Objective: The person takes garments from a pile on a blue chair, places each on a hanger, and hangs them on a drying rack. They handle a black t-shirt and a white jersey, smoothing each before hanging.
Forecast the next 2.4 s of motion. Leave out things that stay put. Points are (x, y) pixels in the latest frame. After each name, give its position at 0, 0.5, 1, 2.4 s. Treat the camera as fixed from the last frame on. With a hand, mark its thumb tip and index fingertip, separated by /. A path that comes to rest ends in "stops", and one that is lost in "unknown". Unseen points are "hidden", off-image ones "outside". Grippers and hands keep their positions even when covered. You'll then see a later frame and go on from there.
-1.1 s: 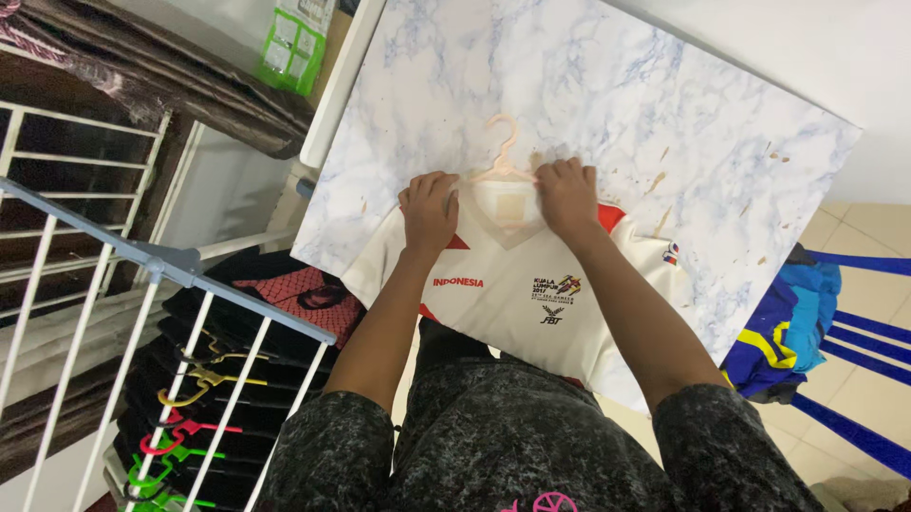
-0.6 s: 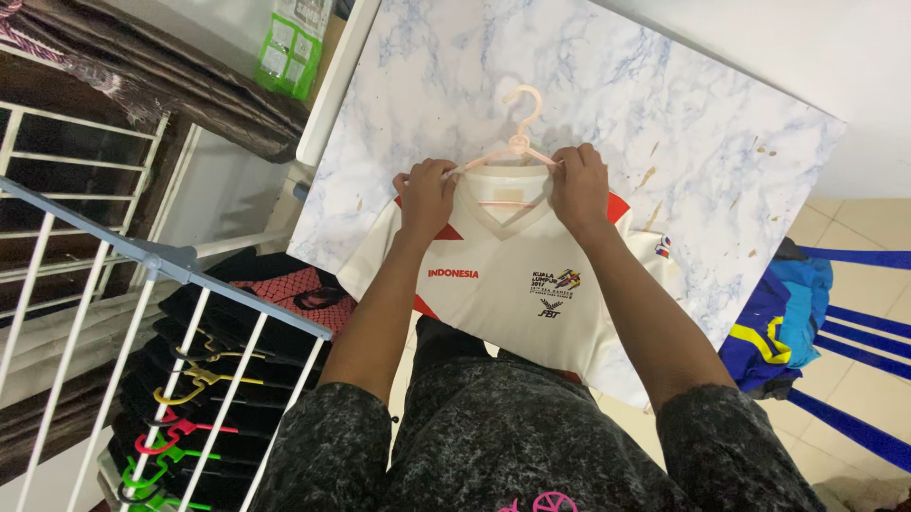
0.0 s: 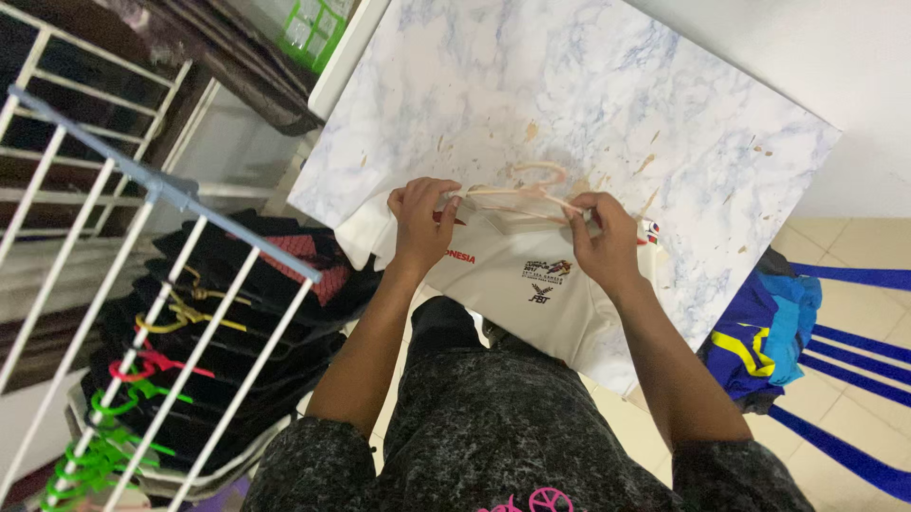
white jersey with red trim: (510, 277) (454, 313) (404, 343) (307, 295)
pale peach plastic hanger: (530, 192) (453, 293) (389, 316) (247, 248)
left hand: (457, 200)/(456, 188) (417, 286)/(413, 270) (364, 349)/(353, 333) (221, 260)/(216, 252)
right hand: (571, 208)/(577, 204) (503, 316)/(493, 304) (432, 331)/(426, 320) (297, 254)/(297, 253)

